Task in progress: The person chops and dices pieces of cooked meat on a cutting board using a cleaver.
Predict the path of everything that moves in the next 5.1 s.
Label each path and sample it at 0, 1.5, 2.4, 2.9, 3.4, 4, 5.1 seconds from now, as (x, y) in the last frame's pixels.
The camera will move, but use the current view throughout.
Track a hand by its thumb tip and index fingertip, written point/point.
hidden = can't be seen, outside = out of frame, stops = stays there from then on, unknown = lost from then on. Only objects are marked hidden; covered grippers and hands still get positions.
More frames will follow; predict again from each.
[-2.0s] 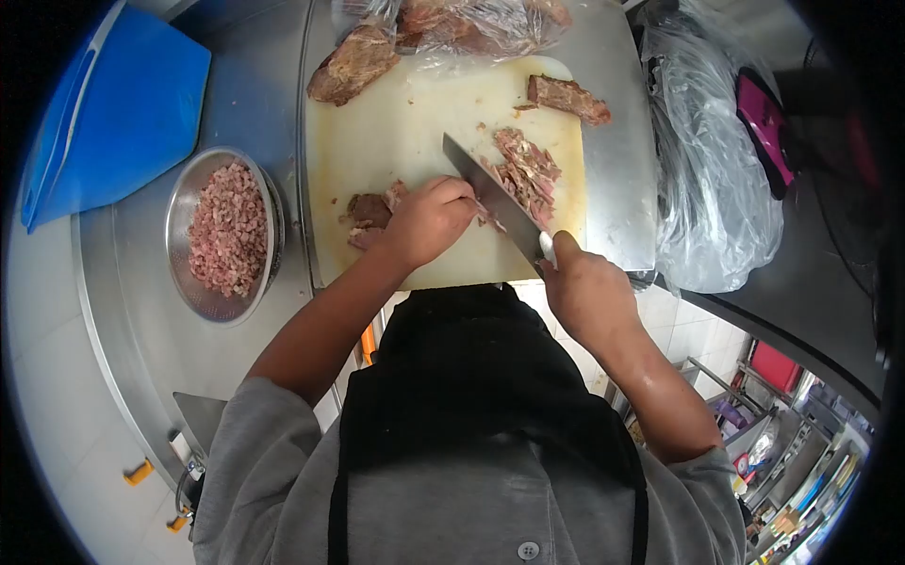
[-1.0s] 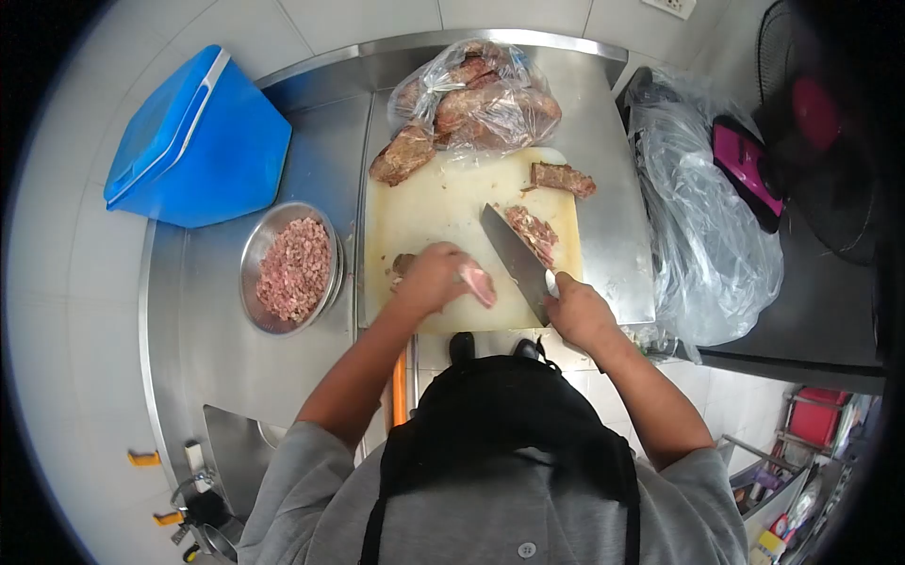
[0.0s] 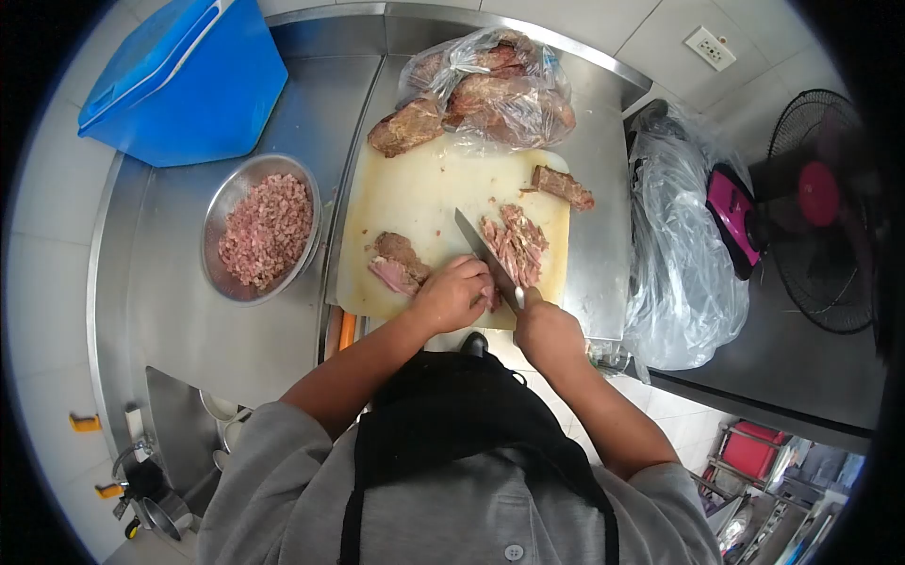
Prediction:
pink meat slice: (489, 292) (479, 281) (476, 278) (467, 266) hidden hidden hidden
brown-edged meat slices: (397, 263) (397, 263) (397, 263) (411, 271) (465, 285) stops
left hand: (485, 298)/(488, 288) (471, 280)/(471, 277) (467, 277)/(468, 276) (415, 254)/(412, 229) (455, 302)/(460, 252) (459, 277)/(462, 268) (459, 279)/(468, 270)

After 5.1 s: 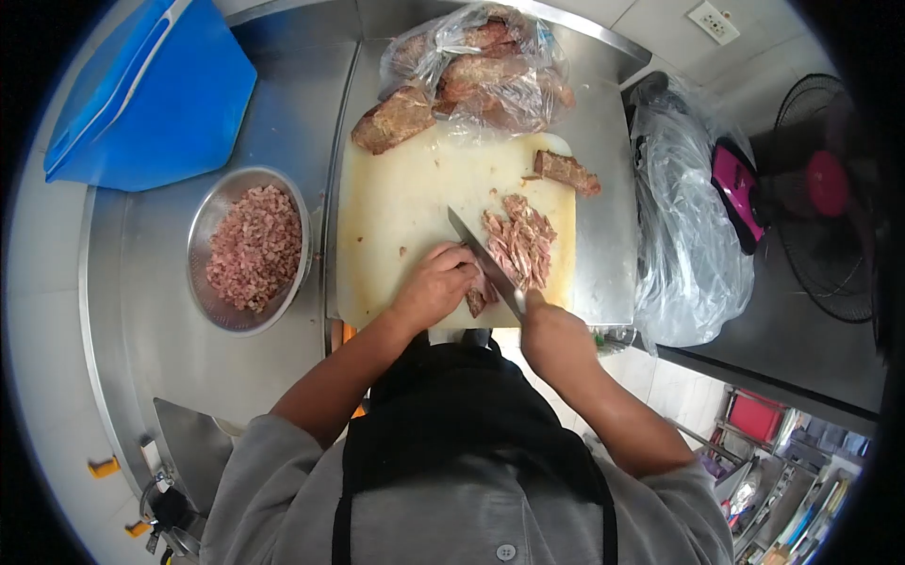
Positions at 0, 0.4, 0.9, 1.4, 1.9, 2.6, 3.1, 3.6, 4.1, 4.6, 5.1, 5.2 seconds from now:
steel cleaver: (495, 271) (502, 284) (497, 275) (487, 267) (480, 268) (507, 293) (487, 271) (482, 272) (490, 286) (492, 274) (476, 277) (468, 264)
right hand: (530, 318)/(534, 311) (551, 339)/(550, 328) (543, 329)/(543, 319) (533, 316)/(532, 306) (524, 319)/(525, 312) (559, 340)/(558, 332) (535, 318)/(535, 311) (523, 311)/(530, 307) (539, 336)/(538, 327) (539, 321)/(541, 313) (518, 330)/(521, 323) (513, 319)/(514, 311)

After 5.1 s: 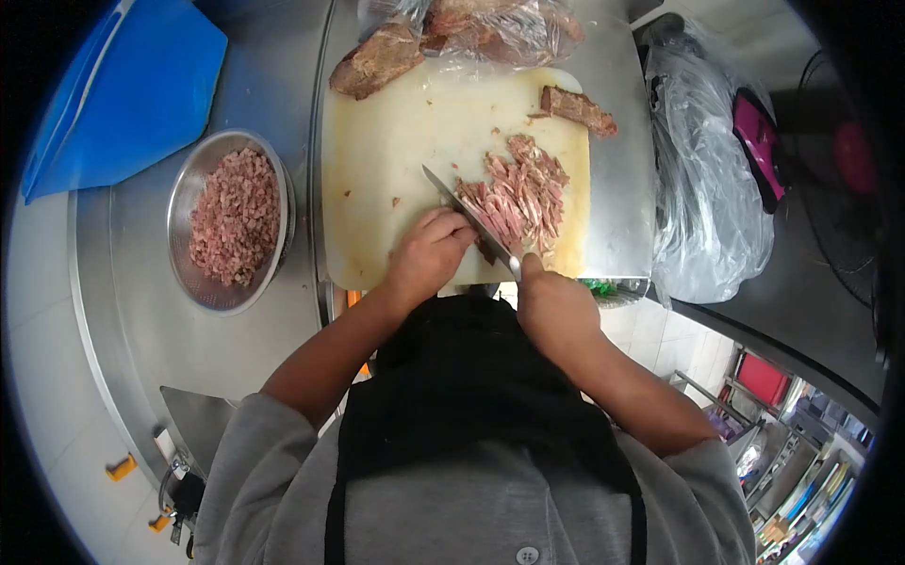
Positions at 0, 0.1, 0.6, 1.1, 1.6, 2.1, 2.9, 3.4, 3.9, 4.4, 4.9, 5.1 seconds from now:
steel cleaver: (479, 227) (470, 213) (478, 223) (489, 230) (473, 231) (495, 220) (482, 215) (645, 229) (641, 256) (610, 249) (610, 242) (619, 241)
brown-edged meat slices: (481, 244) (480, 236) (474, 235) (471, 233) (470, 236) (465, 214) (471, 224) hidden hidden hidden hidden hidden
pile of meat strips: (520, 195) (520, 195) (520, 195) (520, 195) (520, 195) (520, 195) (520, 195) (538, 199) (521, 201) (480, 202) (475, 209) (470, 207)
left hand: (463, 239)/(471, 233) (468, 242)/(476, 237) (458, 227)/(460, 222) (457, 229)/(460, 224) (457, 229)/(459, 224) (456, 226)/(461, 219) (457, 230)/(463, 225) (528, 234)/(540, 168) (518, 237)/(558, 210) (489, 247)/(510, 192) (488, 187)/(455, 137) (460, 172)/(426, 157)
right hand: (529, 286)/(532, 278) (523, 274)/(524, 264) (533, 281)/(530, 265) (539, 285)/(549, 274) (532, 283)/(532, 275) (546, 277)/(552, 274) (523, 266)/(530, 254) (646, 281)/(657, 280) (641, 306)/(647, 309) (618, 297)/(630, 299) (621, 290)/(635, 292) (627, 293)/(637, 294)

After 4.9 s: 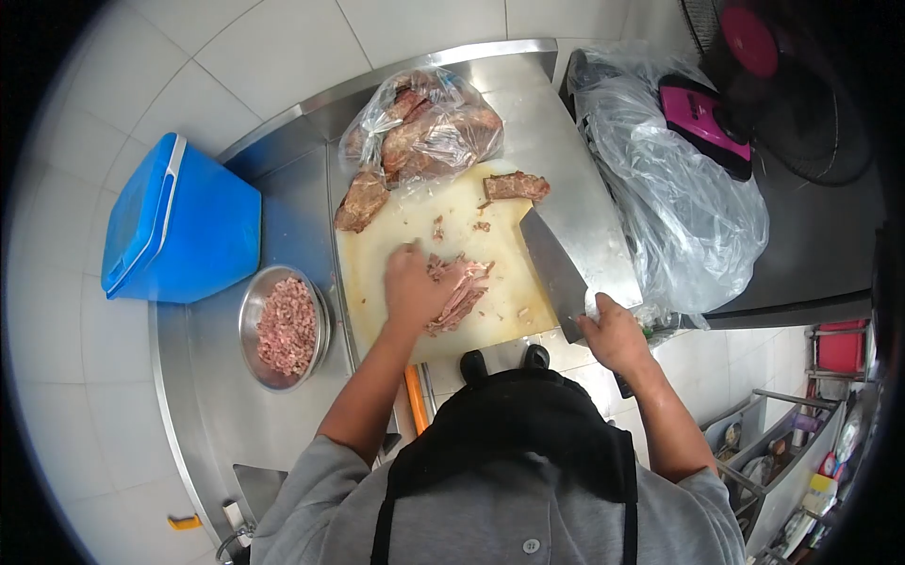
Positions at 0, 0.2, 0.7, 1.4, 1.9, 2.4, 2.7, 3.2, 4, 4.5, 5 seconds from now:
steel cleaver: (559, 282) (565, 279) (584, 282) (580, 282) (521, 272) (499, 279) (497, 276) (489, 281) (483, 271) (481, 271) (465, 270)
left hand: (454, 273)/(422, 243) (434, 267)/(413, 263) (483, 237)/(475, 223) (499, 280)/(502, 271) (482, 310)/(448, 262) (471, 276)/(472, 267) (467, 271)/(467, 266) (463, 273)/(462, 265) (473, 286)/(460, 262) (468, 292)/(455, 268) (467, 287)/(467, 279)
right hand: (581, 319)/(600, 317) (585, 320)/(602, 318) (603, 323)/(619, 323) (599, 321)/(615, 320) (558, 309)/(561, 302) (543, 314)/(546, 308) (547, 319)/(549, 309) (539, 321)/(540, 313) (528, 302)/(527, 294) (525, 303)/(525, 297) (516, 310)/(514, 302)

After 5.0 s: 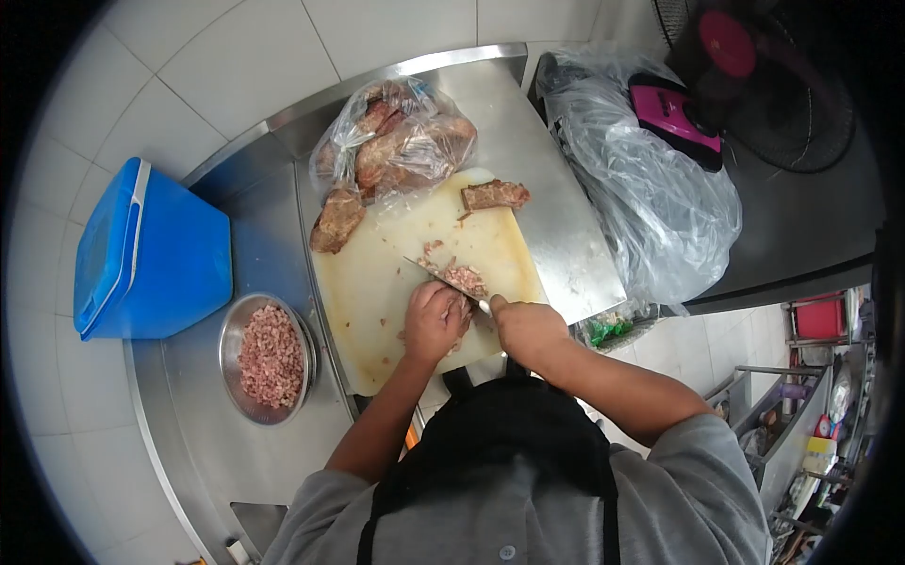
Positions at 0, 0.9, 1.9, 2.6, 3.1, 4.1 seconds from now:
steel cleaver: (454, 285) (466, 291) (461, 297) (476, 293) (468, 300) (458, 299)
left hand: (456, 302)/(455, 294) (444, 303)/(438, 291) (445, 305)/(442, 298) (455, 316)/(432, 289) (446, 308)/(442, 298) (437, 308)/(432, 298)
right hand: (509, 321)/(505, 313) (529, 322)/(524, 311) (524, 332)/(518, 321) (531, 325)/(533, 317) (526, 327)/(524, 317) (520, 331)/(519, 321)

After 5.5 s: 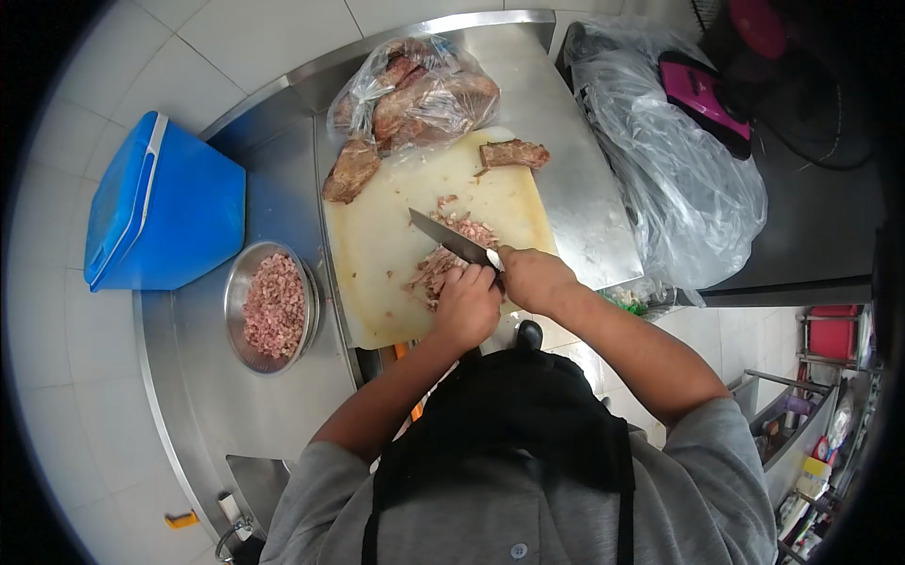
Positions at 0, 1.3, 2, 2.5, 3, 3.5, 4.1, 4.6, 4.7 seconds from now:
steel cleaver: (461, 244) (450, 251) (460, 262) (445, 251) (467, 253) (463, 268) (453, 262) (457, 258) (457, 268)
left hand: (493, 302)/(492, 297) (466, 286)/(442, 253) (449, 271)/(444, 260) (450, 272)/(445, 262) (466, 291)/(443, 257) (452, 280)/(442, 264) (450, 277)/(444, 263) (444, 281)/(433, 267) (440, 279)/(430, 266)
right hand: (506, 278)/(512, 268) (504, 289)/(503, 280) (523, 302)/(520, 290) (501, 288)/(498, 280) (526, 290)/(523, 281) (524, 305)/(522, 295) (512, 298)/(509, 290) (517, 299)/(516, 288) (519, 307)/(517, 297)

